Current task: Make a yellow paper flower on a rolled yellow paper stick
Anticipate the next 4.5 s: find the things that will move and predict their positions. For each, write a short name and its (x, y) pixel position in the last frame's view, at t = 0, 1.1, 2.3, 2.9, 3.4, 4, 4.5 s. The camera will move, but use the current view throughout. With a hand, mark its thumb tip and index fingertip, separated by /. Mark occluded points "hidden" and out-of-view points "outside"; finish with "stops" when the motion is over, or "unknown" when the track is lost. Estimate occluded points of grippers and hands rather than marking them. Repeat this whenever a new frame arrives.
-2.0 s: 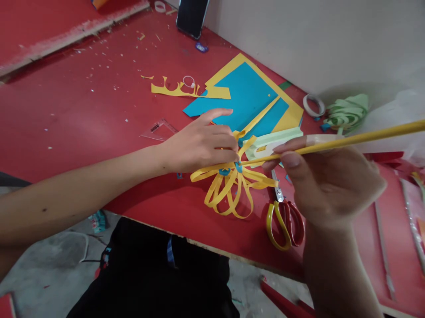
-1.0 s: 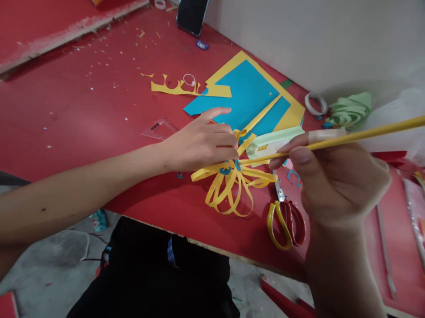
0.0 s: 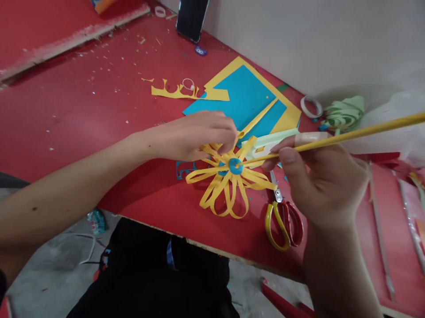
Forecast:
long thin yellow paper stick: (334, 140) (376, 133) (385, 121) (386, 119) (388, 116) (381, 116) (400, 111)
left hand: (220, 149)/(218, 156) (214, 163)/(208, 170) (220, 161)/(214, 166) (217, 168)/(208, 171) (216, 168)/(208, 172) (210, 172)/(209, 177) (213, 170)/(202, 175)
right hand: (279, 150)/(276, 149) (268, 156)/(265, 159) (267, 154)/(258, 161) (269, 156)/(256, 161) (267, 155)/(256, 160) (263, 156)/(255, 167) (262, 162)/(257, 171)

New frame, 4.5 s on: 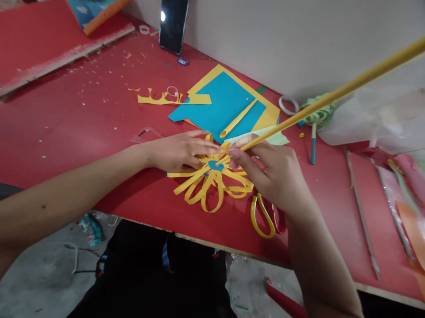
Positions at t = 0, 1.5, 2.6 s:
long thin yellow paper stick: (321, 103) (389, 76) (387, 81)

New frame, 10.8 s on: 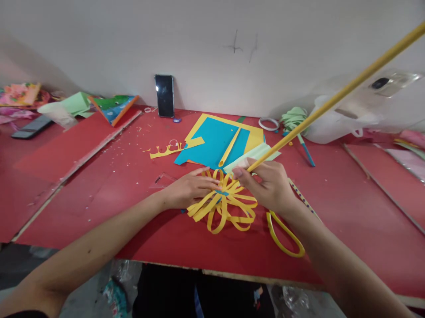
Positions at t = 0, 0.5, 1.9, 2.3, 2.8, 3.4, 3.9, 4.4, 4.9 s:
yellow paper loop flower with blue center: (222, 201) (222, 202) (221, 201) (219, 204) (225, 160) (223, 111) (218, 124) (226, 171) (211, 184)
long thin yellow paper stick: (325, 108) (315, 131) (324, 159) (321, 165) (310, 157) (244, 211) (230, 208) (228, 224) (218, 235)
left hand: (207, 195)/(216, 200) (208, 199)/(213, 203) (209, 187)/(210, 187) (209, 181)/(206, 181) (183, 149)/(184, 153) (214, 159)/(226, 169) (234, 156)/(231, 170) (180, 144)/(186, 139) (201, 155)/(204, 145)
right hand: (235, 168)/(244, 186) (240, 169)/(242, 186) (246, 179)/(238, 191) (256, 179)/(241, 193) (310, 142)/(285, 152) (227, 194)/(229, 178) (232, 202)/(226, 186) (226, 225)/(227, 228) (213, 236)/(217, 232)

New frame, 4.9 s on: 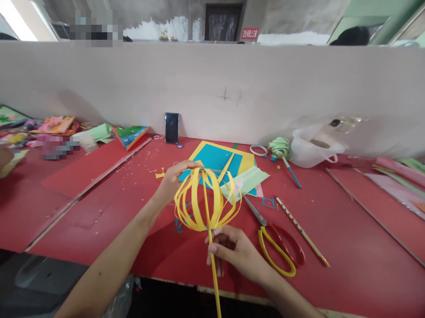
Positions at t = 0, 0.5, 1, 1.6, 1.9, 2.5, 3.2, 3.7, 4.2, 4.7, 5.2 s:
yellow paper loop flower with blue center: (207, 199) (204, 196) (204, 197) (201, 195) (200, 196) (198, 197) (201, 199) (202, 199) (200, 199) (204, 207) (204, 207)
long thin yellow paper stick: (211, 246) (208, 252) (206, 256) (205, 262) (204, 262) (201, 259) (205, 262) (207, 263) (210, 262) (206, 269) (206, 269)
loosely rolled yellow paper sheet: (226, 168) (226, 168) (226, 168) (226, 168) (226, 168) (226, 168) (226, 168) (226, 168) (226, 163) (233, 165) (203, 181)
left hand: (198, 175)/(201, 167) (198, 176)/(201, 174) (205, 177)/(206, 174) (200, 175)/(199, 174) (199, 175)/(198, 173) (200, 178)/(199, 177) (200, 180)/(200, 180) (199, 181)/(201, 178) (187, 178)/(196, 171) (192, 164)/(195, 163) (213, 182)/(211, 181)
right hand: (207, 245)/(212, 245) (209, 239)/(207, 248) (204, 249)/(207, 253) (205, 246)/(203, 237) (211, 236)/(207, 239) (248, 184)/(243, 173) (224, 198)/(221, 189) (252, 180)/(254, 179) (220, 177)/(214, 182) (256, 173)/(259, 170) (228, 197)/(227, 193)

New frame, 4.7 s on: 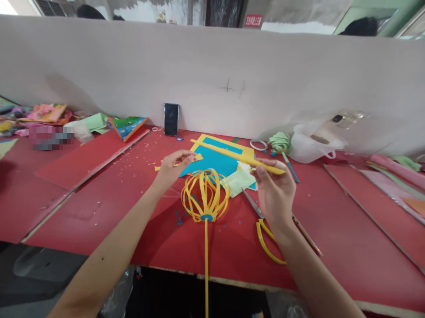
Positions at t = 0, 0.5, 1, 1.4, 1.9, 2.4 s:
loosely rolled yellow paper sheet: (239, 157) (209, 172) (211, 166) (221, 169) (228, 172) (230, 177)
left hand: (194, 157)/(196, 156) (215, 175)/(213, 174) (217, 182)/(216, 177) (221, 185)/(218, 185) (219, 186)/(215, 186) (214, 182)/(211, 183)
right hand: (259, 166)/(262, 163) (229, 190)/(229, 186) (231, 191)/(230, 182) (227, 189)/(230, 186) (237, 185)/(237, 182) (244, 182)/(241, 190)

